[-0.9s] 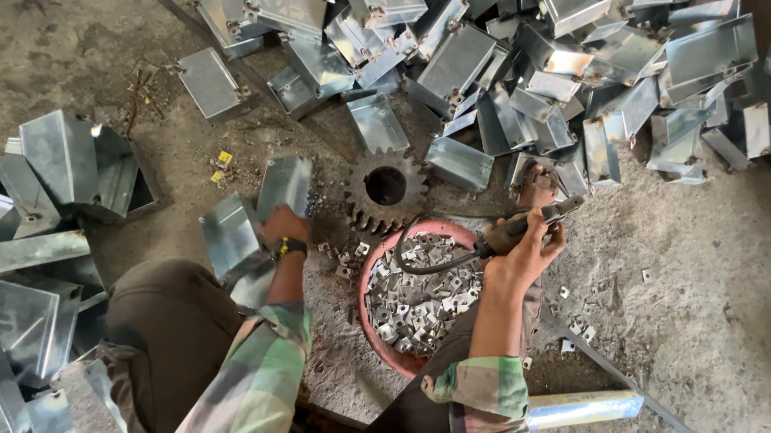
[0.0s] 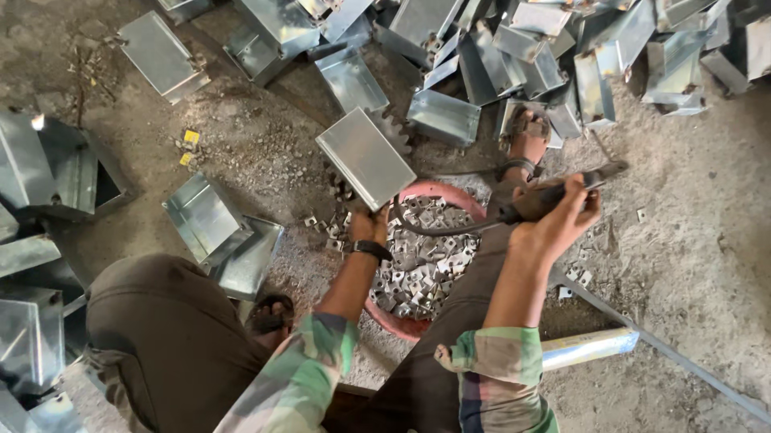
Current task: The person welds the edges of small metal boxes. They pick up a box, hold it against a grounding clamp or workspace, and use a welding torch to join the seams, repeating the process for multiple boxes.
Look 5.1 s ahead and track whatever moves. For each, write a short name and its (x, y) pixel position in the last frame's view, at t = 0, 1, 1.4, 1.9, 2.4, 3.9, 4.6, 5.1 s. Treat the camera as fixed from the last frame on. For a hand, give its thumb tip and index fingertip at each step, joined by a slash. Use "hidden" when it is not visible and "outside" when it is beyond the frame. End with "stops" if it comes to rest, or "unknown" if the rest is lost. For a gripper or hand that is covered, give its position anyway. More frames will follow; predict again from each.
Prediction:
galvanized metal box: (366, 158) (366, 158) (365, 150) (352, 138) (361, 142) (352, 142) stops
welding electrode holder with cable: (554, 195) (531, 177) (470, 160) (366, 163) (343, 169) (331, 173) (341, 179) (335, 185)
left hand: (360, 199)/(368, 192) (362, 215)/(363, 206) (325, 162)/(321, 153) (329, 162)/(330, 168) (325, 162)/(328, 167) (326, 164)/(328, 166) (305, 155)/(290, 158) (251, 140)/(234, 136)
right hand: (577, 177)/(582, 182) (538, 163)/(561, 162) (458, 157)/(494, 143) (339, 176)/(378, 142) (321, 188)/(355, 151) (312, 194)/(344, 151) (318, 199)/(354, 163) (315, 203)/(344, 164)

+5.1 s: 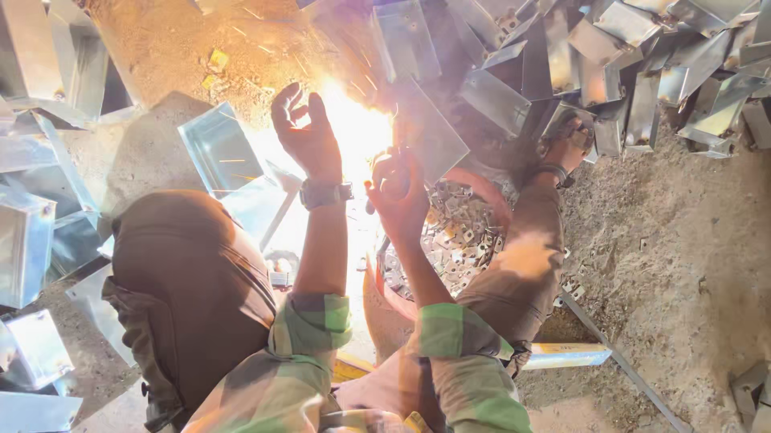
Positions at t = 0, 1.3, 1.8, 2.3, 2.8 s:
galvanized metal box: (428, 132) (414, 119) (432, 155) (417, 157) (433, 151)
welding electrode holder with cable: (393, 171) (592, 206) (650, 251) (639, 238) (644, 238)
left hand: (316, 98)/(296, 88) (450, 167)/(465, 149) (446, 124)/(405, 106) (417, 117)/(377, 104) (438, 98)/(392, 89)
right hand: (368, 184)/(408, 150) (601, 190)/(629, 199) (679, 248)/(686, 259) (668, 232)/(677, 241) (670, 233)/(676, 244)

